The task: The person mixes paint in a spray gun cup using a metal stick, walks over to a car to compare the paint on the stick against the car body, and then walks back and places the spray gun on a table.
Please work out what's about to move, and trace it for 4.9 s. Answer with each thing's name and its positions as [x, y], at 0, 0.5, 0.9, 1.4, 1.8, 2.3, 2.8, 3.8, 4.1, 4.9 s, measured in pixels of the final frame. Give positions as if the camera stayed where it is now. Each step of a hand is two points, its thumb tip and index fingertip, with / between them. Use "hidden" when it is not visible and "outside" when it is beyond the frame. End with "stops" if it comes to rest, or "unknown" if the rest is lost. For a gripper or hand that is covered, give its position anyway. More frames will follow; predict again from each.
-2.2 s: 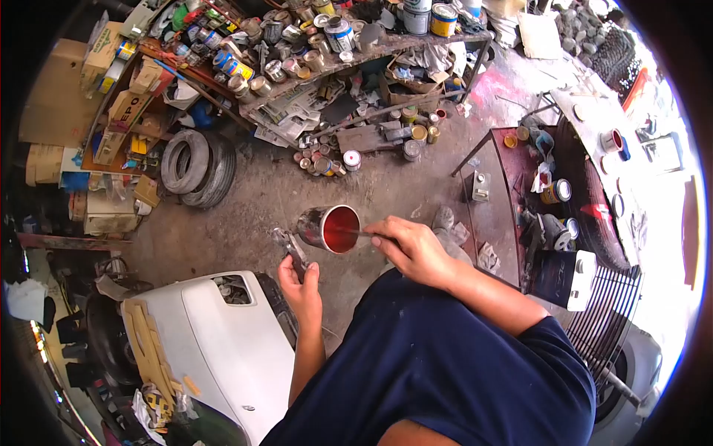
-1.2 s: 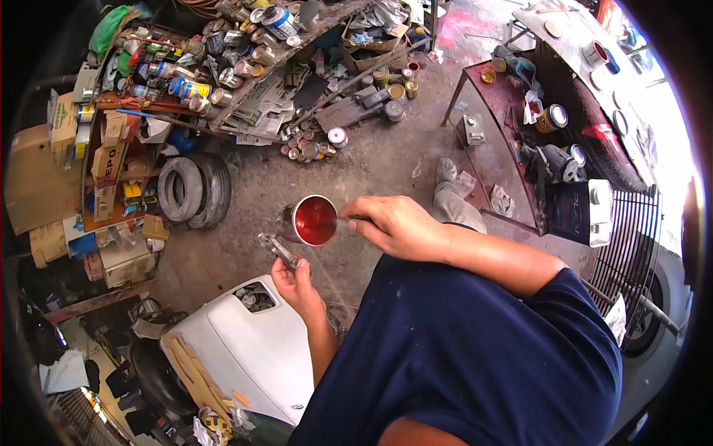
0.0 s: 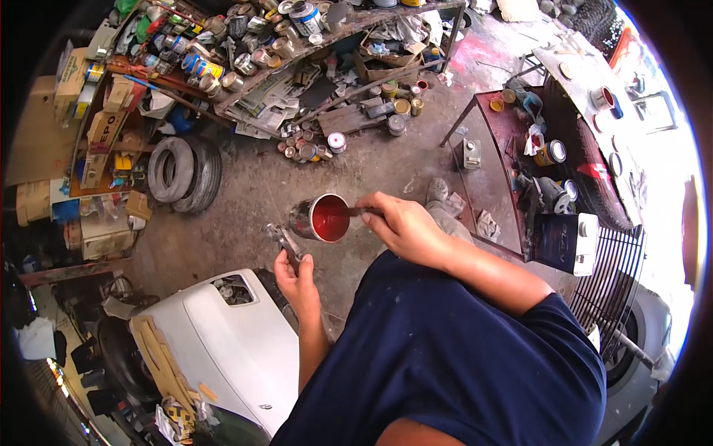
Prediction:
metal spray gun with paint cup: [316, 221] [317, 222] [317, 222] [339, 202] [440, 115] [512, 110] [532, 140] [529, 133] [537, 130] [551, 142]
flat metal stirring stick: [352, 212] [351, 222] [352, 223] [386, 197] [522, 123] [553, 131] [572, 161] [571, 152] [580, 152] [605, 156]
left hand: [304, 257]/[290, 248] [306, 258]/[292, 248] [306, 259]/[292, 249] [324, 238]/[309, 227] [422, 134]/[402, 117] [504, 112]/[489, 97] [525, 116]/[520, 116] [522, 103]/[517, 107] [530, 96]/[524, 101] [551, 102]/[547, 109]
right hand: [367, 221]/[363, 209] [365, 224]/[362, 212] [366, 225]/[362, 213] [396, 211]/[392, 196] [529, 140]/[534, 127] [568, 144]/[562, 143] [597, 191]/[592, 188] [598, 185]/[593, 180] [610, 183]/[605, 179] [629, 187]/[624, 184]

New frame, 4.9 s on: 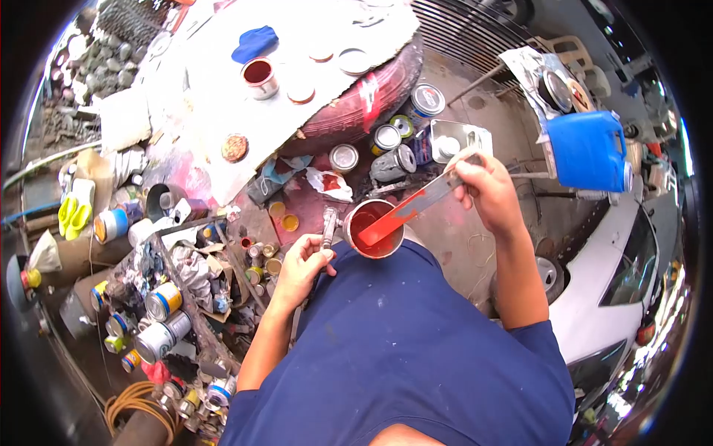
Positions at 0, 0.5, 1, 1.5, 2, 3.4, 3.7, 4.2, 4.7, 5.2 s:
metal spray gun with paint cup: [365, 229] [324, 233] [317, 200] [308, 168] stops
flat metal stirring stick: [412, 206] [349, 240] [325, 179] [317, 155] [309, 160] [329, 146] [339, 138] stops
small yellow paint pot with flip lid: [290, 223] [290, 223] [290, 223] [290, 223] [290, 223] [288, 197] [291, 174] [296, 159] stops
left hand: [327, 252]/[329, 243] [317, 270]/[307, 263] [324, 223]/[317, 217] [313, 194]/[308, 192] [318, 192]/[304, 191] [300, 197]/[276, 198] [302, 181]/[279, 170] [304, 167]/[288, 151] [306, 166]/[290, 148] [311, 162]/[290, 149]
right hand: [459, 167]/[450, 167] [365, 241]/[360, 233] [339, 178]/[334, 172] [331, 155]/[326, 147] [317, 161]/[317, 157] [360, 117]/[358, 124] [375, 109]/[370, 117] stops

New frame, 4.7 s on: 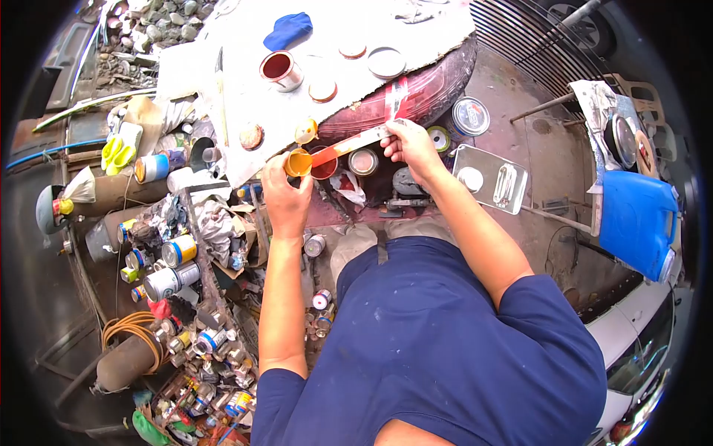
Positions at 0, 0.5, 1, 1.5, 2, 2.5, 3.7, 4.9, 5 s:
metal spray gun with paint cup: [322, 166] [322, 166] [322, 166] [322, 166] [322, 166] [322, 166] [326, 165] [291, 342] [301, 363]
flat metal stirring stick: [351, 144] [353, 145] [351, 146] [350, 147] [328, 152] [314, 160] [315, 169] [305, 347] [309, 360]
small yellow paint pot with flip lid: [297, 163] [297, 162] [299, 167] [301, 167] [287, 199] [301, 206] stops
left hand: [305, 172]/[289, 154] [309, 169]/[289, 154] [314, 173]/[289, 164] [314, 170]/[295, 165] [299, 197]/[278, 195] [309, 207]/[292, 207] [325, 190]/[313, 184] [310, 360]/[283, 364] [322, 379]/[298, 385]
right hand: [390, 124]/[384, 131] [393, 124]/[387, 132] [394, 125]/[388, 132] [390, 128]/[385, 135] [345, 144]/[346, 142] [325, 156]/[327, 149] [323, 171]/[321, 165] [326, 344]/[307, 338] [333, 358]/[315, 355]

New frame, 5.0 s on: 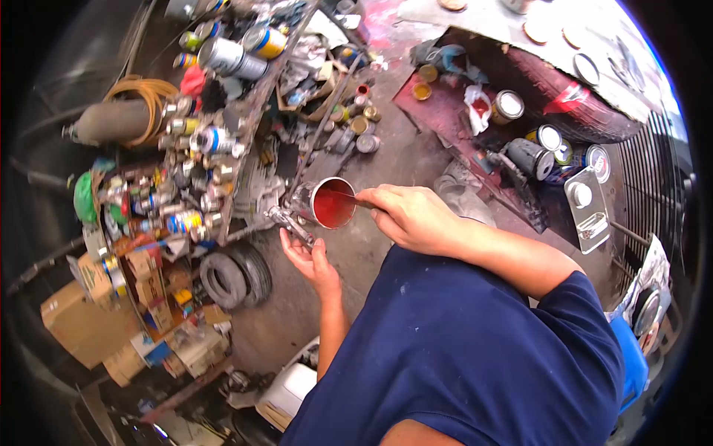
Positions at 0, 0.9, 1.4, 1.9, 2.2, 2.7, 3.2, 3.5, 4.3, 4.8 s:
metal spray gun with paint cup: [321, 204] [297, 301] [293, 301] [294, 308] [298, 311] [304, 315] stops
flat metal stirring stick: [352, 200] [307, 301] [299, 312] [297, 313] [306, 320] [305, 322] [312, 322] [311, 323] [312, 327] [308, 329]
left hand: [318, 243]/[284, 230] [307, 325]/[280, 323] [301, 325]/[276, 322] [309, 328]/[284, 326] [314, 329]/[291, 327] [320, 331]/[299, 329] [323, 332]/[301, 331] [322, 331]/[300, 329] [315, 337]/[292, 332] [314, 334]/[292, 331]
right hand: [382, 219]/[364, 200] [331, 310]/[318, 302] [322, 310]/[309, 302] [313, 316]/[304, 307] [317, 320]/[311, 311] [315, 323]/[308, 314] [319, 324]/[315, 315] [320, 325]/[318, 316] [325, 328]/[315, 322] [324, 329]/[315, 322]

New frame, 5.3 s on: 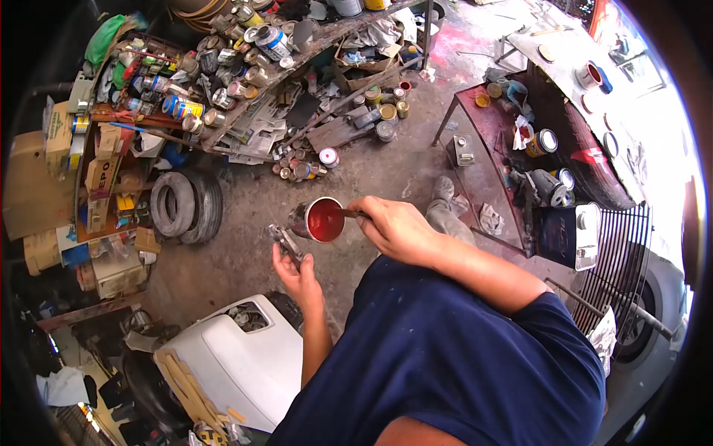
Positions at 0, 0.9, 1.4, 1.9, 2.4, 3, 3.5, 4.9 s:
metal spray gun with paint cup: [313, 222] [300, 214] [314, 218] [322, 230] [336, 222] [338, 205] [335, 205] [295, 229]
flat metal stirring stick: [348, 213] [329, 203] [339, 201] [304, 186] [240, 181] [228, 156] [228, 156] [319, 238]
left hand: [307, 258]/[277, 245] [295, 252]/[258, 240] [310, 252]/[287, 244] [314, 277]/[310, 257] [324, 266]/[321, 245] [324, 254]/[316, 230] [321, 254]/[311, 229] [295, 261]/[262, 246]
right hand: [364, 227]/[355, 213] [364, 218]/[351, 202] [375, 169]/[369, 178] [280, 104]/[288, 129] [160, 121]/[193, 142] [140, 99]/[172, 121] [143, 98]/[179, 122] [349, 250]/[337, 233]

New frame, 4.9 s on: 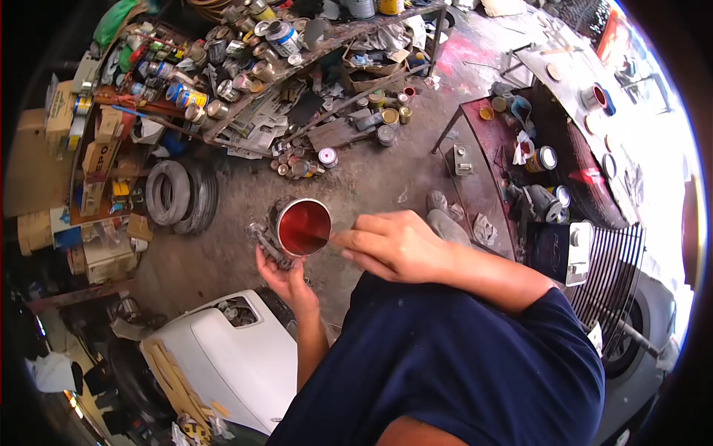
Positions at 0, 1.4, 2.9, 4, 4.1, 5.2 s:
metal spray gun with paint cup: [295, 229] [401, 183] [455, 119] [465, 121] [465, 122] [480, 117]
flat metal stirring stick: [324, 241] [450, 190] [474, 138] [479, 148] [480, 150] [531, 108]
white paint-stained cloth: [522, 148] [522, 148] [522, 148] [531, 134] [530, 133] [566, 117]
left hand: [294, 260]/[261, 244] [373, 198]/[365, 184] [440, 119]/[441, 109] [458, 119]/[455, 110] [458, 120]/[455, 111] [461, 119]/[452, 105]
right hand: [352, 255]/[342, 237] [460, 212]/[458, 189] [514, 158]/[524, 151] [513, 146]/[522, 137] [512, 146]/[521, 137] [535, 118]/[537, 109]

